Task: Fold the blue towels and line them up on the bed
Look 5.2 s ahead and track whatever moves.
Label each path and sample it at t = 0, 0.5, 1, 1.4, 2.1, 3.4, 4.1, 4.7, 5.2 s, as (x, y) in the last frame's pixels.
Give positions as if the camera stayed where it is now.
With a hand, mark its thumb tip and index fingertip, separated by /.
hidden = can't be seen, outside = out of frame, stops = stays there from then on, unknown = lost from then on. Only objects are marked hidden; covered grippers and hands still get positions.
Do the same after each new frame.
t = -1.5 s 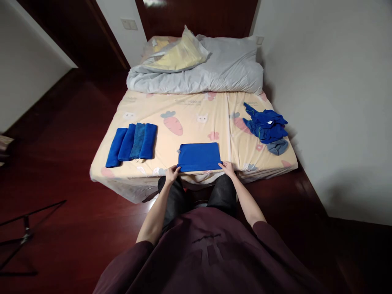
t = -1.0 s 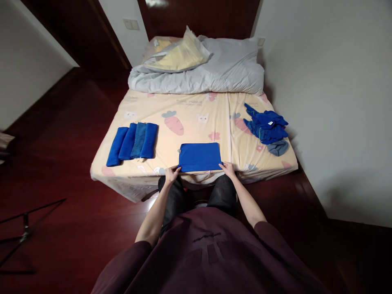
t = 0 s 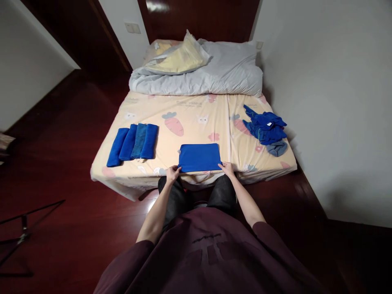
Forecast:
left hand: (181, 167)/(180, 168) (188, 171)/(190, 163) (187, 169)/(191, 162) (183, 170)/(189, 166) (181, 163)/(180, 162) (180, 164)/(179, 164) (179, 164)/(178, 159) (187, 169)/(189, 161) (182, 172)/(187, 167)
right hand: (217, 164)/(219, 165) (214, 168)/(211, 163) (215, 167)/(211, 162) (217, 168)/(212, 165) (217, 161)/(217, 162) (217, 161)/(218, 164) (220, 162)/(220, 158) (214, 168)/(210, 161) (218, 170)/(212, 165)

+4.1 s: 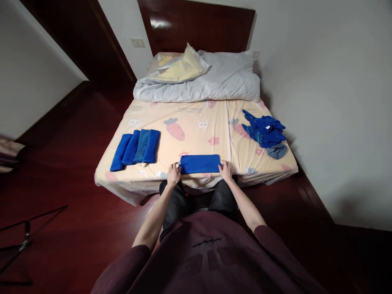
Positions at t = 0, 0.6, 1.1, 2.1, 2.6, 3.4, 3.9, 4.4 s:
left hand: (180, 167)/(179, 163) (188, 173)/(190, 165) (182, 176)/(188, 171) (180, 168)/(180, 172) (179, 168)/(179, 171) (178, 171)/(175, 170) (184, 167)/(183, 172) (186, 155)/(183, 157)
right hand: (220, 165)/(220, 161) (215, 171)/(210, 164) (219, 173)/(212, 168) (219, 165)/(220, 169) (218, 166)/(220, 170) (219, 167)/(222, 167) (220, 172)/(222, 170) (213, 165)/(217, 153)

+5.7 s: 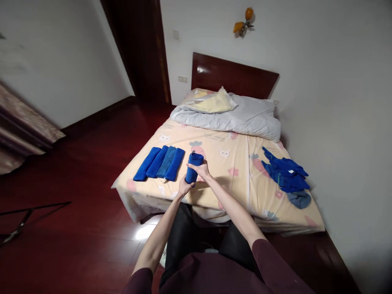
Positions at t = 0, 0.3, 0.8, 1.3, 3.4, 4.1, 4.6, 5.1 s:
blue towel: (194, 167) (183, 164) (183, 164) (181, 160) stops
blue towel with white tag: (289, 171) (289, 171) (289, 171) (289, 171) (293, 167) (247, 193) (215, 213) (205, 212)
left hand: (195, 182)/(191, 176) (187, 178)/(182, 171) (185, 177)/(181, 171) (183, 175)/(162, 163) (202, 178)/(203, 174) (223, 209)/(222, 210) (192, 211)/(195, 210) (170, 199)/(170, 198)
right hand: (187, 164)/(191, 163) (174, 161)/(179, 159) (174, 162)/(179, 160) (187, 158)/(195, 148) (277, 166)/(274, 165) (225, 211)/(222, 209) (246, 207)/(240, 200) (250, 230)/(247, 226)

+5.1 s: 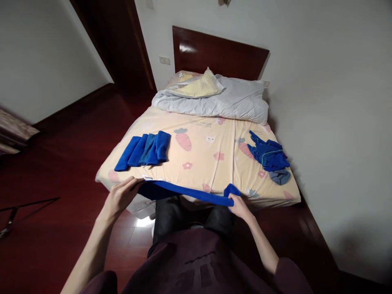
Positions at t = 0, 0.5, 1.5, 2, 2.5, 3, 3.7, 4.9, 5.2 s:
blue towel with white tag: (184, 193) (179, 211) (212, 155) (216, 175) (217, 158) (219, 134) (213, 156) (216, 153) (216, 153)
left hand: (142, 182)/(144, 182) (109, 178)/(112, 180) (140, 131)/(139, 130) (142, 146)/(143, 145) unknown
right hand: (230, 206)/(227, 203) (226, 243)/(226, 244) (281, 157)/(279, 157) (285, 174)/(286, 174) (273, 152)/(275, 153) (266, 157)/(264, 155) (253, 184)/(248, 181) (202, 169)/(201, 162) (213, 169)/(215, 163)

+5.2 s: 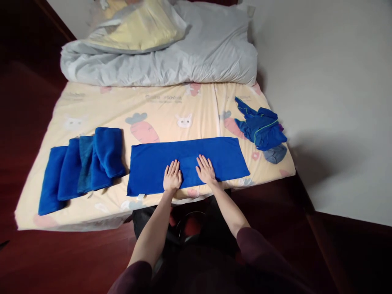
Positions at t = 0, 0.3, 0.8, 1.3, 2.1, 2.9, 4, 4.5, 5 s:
left hand: (180, 172)/(180, 160) (180, 172)/(180, 161) (187, 169)/(184, 159) (189, 167)/(188, 157) (187, 175)/(188, 165) (153, 154)/(147, 146) (156, 156)/(150, 147) (148, 152)/(142, 143) (145, 168)/(137, 160)
right hand: (197, 167)/(197, 157) (227, 162)/(229, 153) (232, 162)/(234, 152) (232, 162)/(233, 152) (232, 162)/(233, 152) (232, 162)/(233, 152) (230, 143)/(230, 136) (236, 156)/(237, 147) (242, 163)/(243, 154)

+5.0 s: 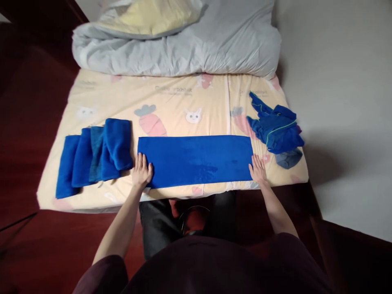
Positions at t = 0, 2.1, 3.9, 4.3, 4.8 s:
blue towel with white tag: (197, 160) (195, 163) (194, 191) (201, 200) (170, 236)
left hand: (151, 163)/(144, 153) (202, 142)/(205, 139) (190, 124)/(193, 120) (151, 130)/(147, 121) (100, 182)/(104, 159)
right hand: (250, 165)/(252, 155) (204, 183)/(202, 180) (232, 191)/(224, 186) (257, 172)/(254, 161) (244, 175)/(245, 158)

